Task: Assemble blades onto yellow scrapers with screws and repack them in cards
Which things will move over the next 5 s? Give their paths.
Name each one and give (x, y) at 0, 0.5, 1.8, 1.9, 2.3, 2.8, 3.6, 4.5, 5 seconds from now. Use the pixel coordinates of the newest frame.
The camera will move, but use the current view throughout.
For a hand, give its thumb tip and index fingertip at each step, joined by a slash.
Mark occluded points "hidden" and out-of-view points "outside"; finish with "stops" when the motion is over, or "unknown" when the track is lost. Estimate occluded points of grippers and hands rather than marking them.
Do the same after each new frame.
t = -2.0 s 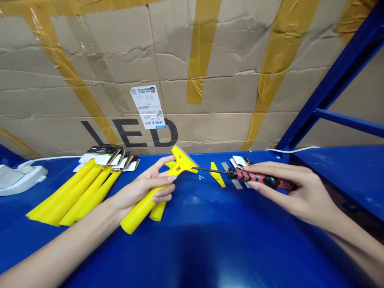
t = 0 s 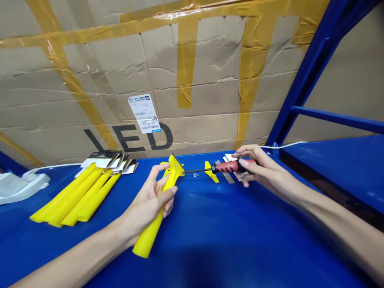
red and black screwdriver: (223, 167) (227, 165) (226, 166) (228, 168) (225, 168) (225, 169) (229, 172) stops
right hand: (239, 158)/(239, 156) (243, 154)/(247, 157) (239, 161)/(239, 153) (244, 153)/(244, 158) (242, 156)/(239, 158) (232, 173)/(230, 165) (232, 167)/(229, 179) (233, 170)/(228, 166) (234, 177)/(228, 166)

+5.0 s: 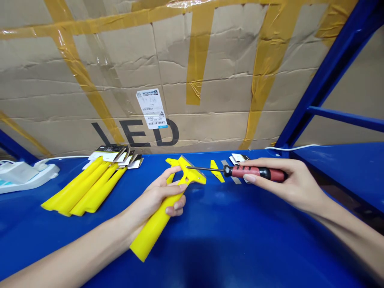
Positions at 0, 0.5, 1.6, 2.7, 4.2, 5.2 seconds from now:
yellow scraper: (165, 210) (169, 208) (167, 207) (165, 205) (167, 200) (168, 203)
red and black screwdriver: (240, 171) (235, 170) (233, 166) (228, 165) (231, 164) (232, 166)
left hand: (192, 187)/(185, 168) (192, 182)/(182, 164) (189, 182)/(182, 163) (190, 182)/(178, 163) (188, 178)/(180, 158) (188, 179)/(180, 158)
right hand: (243, 178)/(236, 166) (243, 171)/(239, 162) (251, 157)/(249, 160) (247, 169)/(245, 153) (250, 166)/(250, 153) (251, 155)/(247, 158)

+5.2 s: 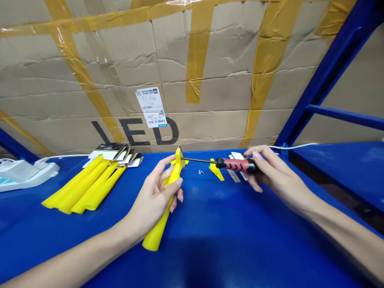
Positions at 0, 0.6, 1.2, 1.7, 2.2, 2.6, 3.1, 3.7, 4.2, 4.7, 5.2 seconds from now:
yellow scraper: (167, 200) (167, 200) (169, 206) (171, 206) (163, 191) (162, 179) (199, 189) (187, 161) (187, 157) (178, 153) (176, 170)
red and black screwdriver: (231, 164) (228, 163) (232, 169) (239, 175) (238, 174) (220, 190) stops
black and white packaging card: (238, 156) (238, 156) (238, 156) (238, 156) (238, 156) (238, 156) (245, 163) (257, 146) (219, 158) (183, 162) (176, 189)
left hand: (188, 177)/(180, 157) (186, 176)/(178, 156) (191, 182)/(183, 163) (194, 186)/(184, 169) (186, 168)/(177, 151) (180, 159)/(174, 146) (209, 159)/(208, 169) (175, 161)/(176, 154) (176, 157)/(176, 150) (168, 145)/(174, 143) (173, 153)/(177, 148)
right hand: (250, 153)/(246, 156) (245, 159)/(243, 160) (240, 162)/(239, 167) (236, 177)/(228, 174) (235, 176)/(231, 178) (221, 195)/(214, 189) (245, 170)/(242, 158) (255, 152)/(262, 160) (220, 170)/(236, 164) (203, 166)/(197, 159) (192, 145)/(191, 153)

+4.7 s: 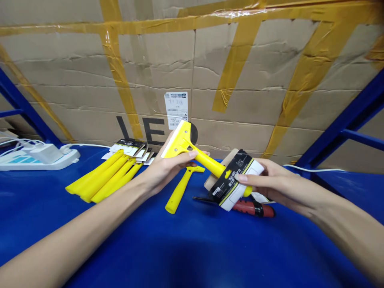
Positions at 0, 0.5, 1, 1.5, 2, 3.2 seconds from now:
yellow scraper: (207, 162) (197, 178) (209, 195) (205, 182) (181, 194) (94, 172)
black and white packaging card: (234, 179) (213, 202) (205, 184) (202, 151) (192, 139) (117, 147)
left hand: (199, 152)/(203, 150) (199, 160)/(201, 154) (204, 162)/(196, 139) (195, 141)/(200, 136) (174, 123)/(172, 110) (103, 155)/(105, 159)
right hand: (236, 180)/(224, 170) (222, 155)/(216, 162) (215, 180)/(205, 169) (208, 146)/(216, 146) unknown

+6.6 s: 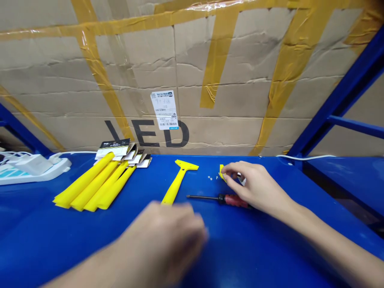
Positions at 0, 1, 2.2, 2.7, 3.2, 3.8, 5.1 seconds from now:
yellow scraper: (176, 183) (189, 173) (190, 174) (189, 174) (188, 174) (191, 166) (186, 166)
metal scraper blade: hidden hidden (246, 182) (241, 179) (237, 174) (218, 159) (208, 162)
right hand: (226, 175)/(222, 176) (244, 178)/(238, 167) (249, 174)/(240, 173) (245, 181)/(239, 177) (242, 175)/(229, 163) (214, 166)/(219, 159) (211, 157)/(214, 146)

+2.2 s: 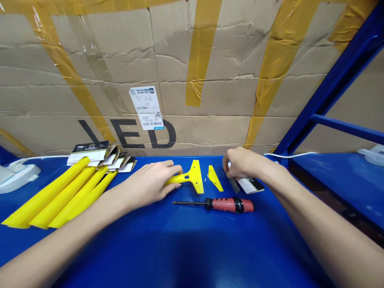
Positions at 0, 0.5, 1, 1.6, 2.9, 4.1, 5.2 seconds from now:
yellow scraper: (175, 179) (174, 178) (173, 179) (176, 170) (171, 170) (171, 186) (167, 179)
metal scraper blade: (233, 184) (229, 181) (225, 176) (204, 162) (195, 165) (196, 183) (191, 180)
yellow clamp plate: (214, 178) (214, 178) (214, 178) (214, 178) (214, 178) (221, 163) (192, 173)
left hand: (182, 182)/(181, 178) (179, 182)/(179, 177) (178, 182)/(177, 177) (177, 174)/(177, 168) (175, 173)/(175, 169) (177, 190)/(177, 186) (171, 183)/(173, 178)
right hand: (236, 176)/(228, 174) (233, 183)/(227, 179) (230, 177)/(217, 165) (199, 171)/(205, 162) (197, 160)/(202, 147) (218, 165)/(214, 153) (190, 173)/(200, 166)

